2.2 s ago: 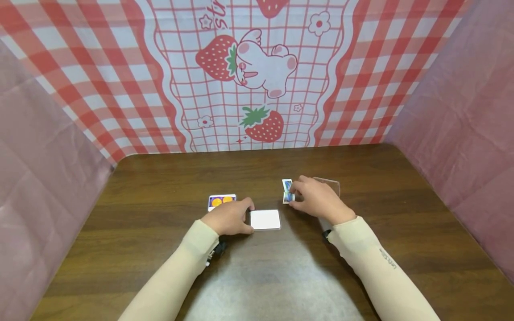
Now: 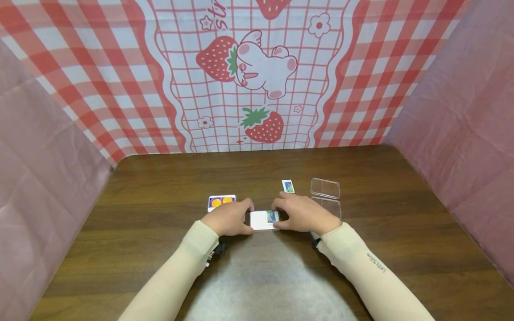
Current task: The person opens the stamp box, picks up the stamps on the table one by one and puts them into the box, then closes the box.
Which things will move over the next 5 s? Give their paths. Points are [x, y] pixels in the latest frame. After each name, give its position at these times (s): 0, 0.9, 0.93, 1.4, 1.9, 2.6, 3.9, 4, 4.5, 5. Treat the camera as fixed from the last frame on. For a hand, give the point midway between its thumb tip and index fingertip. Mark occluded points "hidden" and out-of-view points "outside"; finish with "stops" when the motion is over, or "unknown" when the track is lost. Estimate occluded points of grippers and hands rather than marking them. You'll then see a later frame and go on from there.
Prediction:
right hand: [279, 219] [280, 219] [280, 219] [283, 213] [287, 205] [296, 192] [294, 187] stops

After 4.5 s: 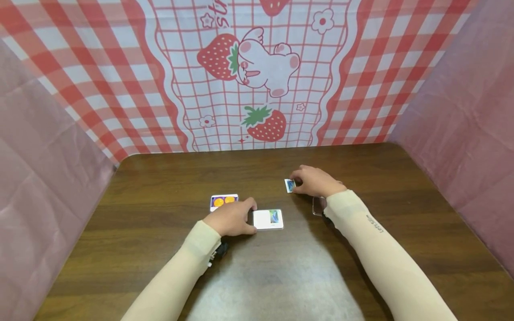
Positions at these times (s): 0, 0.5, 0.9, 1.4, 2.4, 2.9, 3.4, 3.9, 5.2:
small blue-green stamp: [291, 185] [291, 186] [292, 187] [292, 189] [291, 195] [283, 201] [267, 210] [262, 218] [260, 220]
right hand: [296, 186] [297, 186] [297, 188] [298, 189] [296, 196] [288, 201] [274, 210] [268, 216] [265, 221]

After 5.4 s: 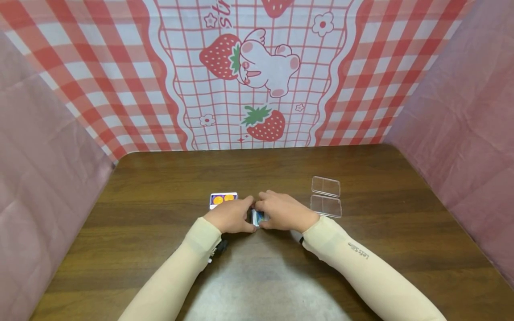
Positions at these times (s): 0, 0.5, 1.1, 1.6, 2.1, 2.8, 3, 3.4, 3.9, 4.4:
right hand: [264, 219] [262, 219] [285, 198] [320, 186] [334, 186] stops

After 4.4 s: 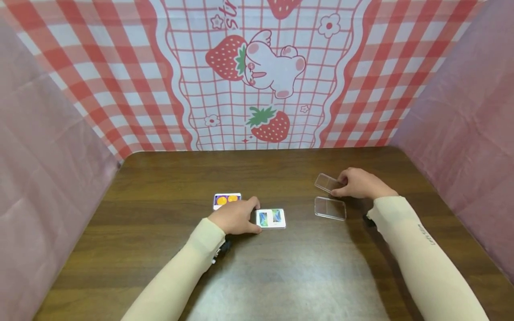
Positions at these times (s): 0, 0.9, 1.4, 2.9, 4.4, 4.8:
clear plastic lid: [329, 185] [294, 182] [291, 186] [275, 214] [272, 216] [272, 216]
right hand: [337, 188] [304, 187] [301, 191] [285, 215] [282, 218] [283, 219]

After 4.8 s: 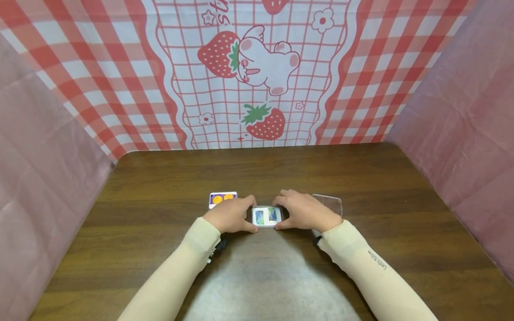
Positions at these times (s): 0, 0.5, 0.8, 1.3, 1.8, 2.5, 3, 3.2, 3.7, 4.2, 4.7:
small blue-green stamp: [272, 214] [272, 214] [272, 214] [272, 214] [273, 214] [275, 201] [276, 186] [276, 181] stops
small blue-green stamp: [259, 217] [259, 217] [259, 217] [259, 217] [260, 216] [262, 203] [265, 188] [265, 183] stops
white stamp box base: [267, 217] [267, 217] [267, 217] [267, 217] [267, 215] [269, 202] [271, 187] [272, 182] stops
clear plastic lid: [267, 215] [267, 215] [267, 216] [267, 215] [267, 215] [269, 202] [271, 187] [272, 182] stops
left hand: [262, 220] [261, 220] [260, 219] [260, 219] [255, 213] [236, 198] [224, 200] [223, 200] [223, 202] [223, 201] [227, 203]
right hand: [279, 217] [277, 217] [278, 217] [278, 216] [278, 216] [281, 204] [282, 188] [282, 182] [284, 176] [321, 185] [333, 199]

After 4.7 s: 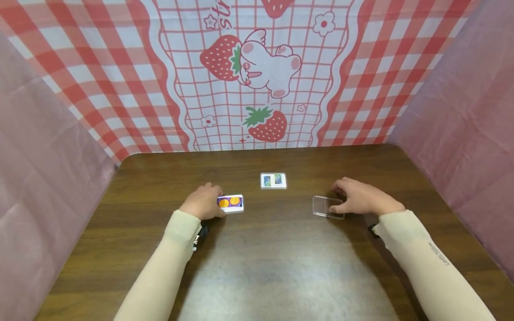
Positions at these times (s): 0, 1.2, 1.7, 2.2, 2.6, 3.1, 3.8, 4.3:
clear plastic lid: [328, 207] [328, 207] [328, 207] [328, 206] [325, 205] [320, 203] [301, 184] [292, 185]
box with orange and purple picture: [230, 204] [263, 215] [267, 217] [271, 216] stops
left hand: [229, 204] [262, 216] stops
right hand: [335, 201] [336, 209] [338, 209] [339, 208] [336, 208] [330, 207] [312, 189] [304, 189]

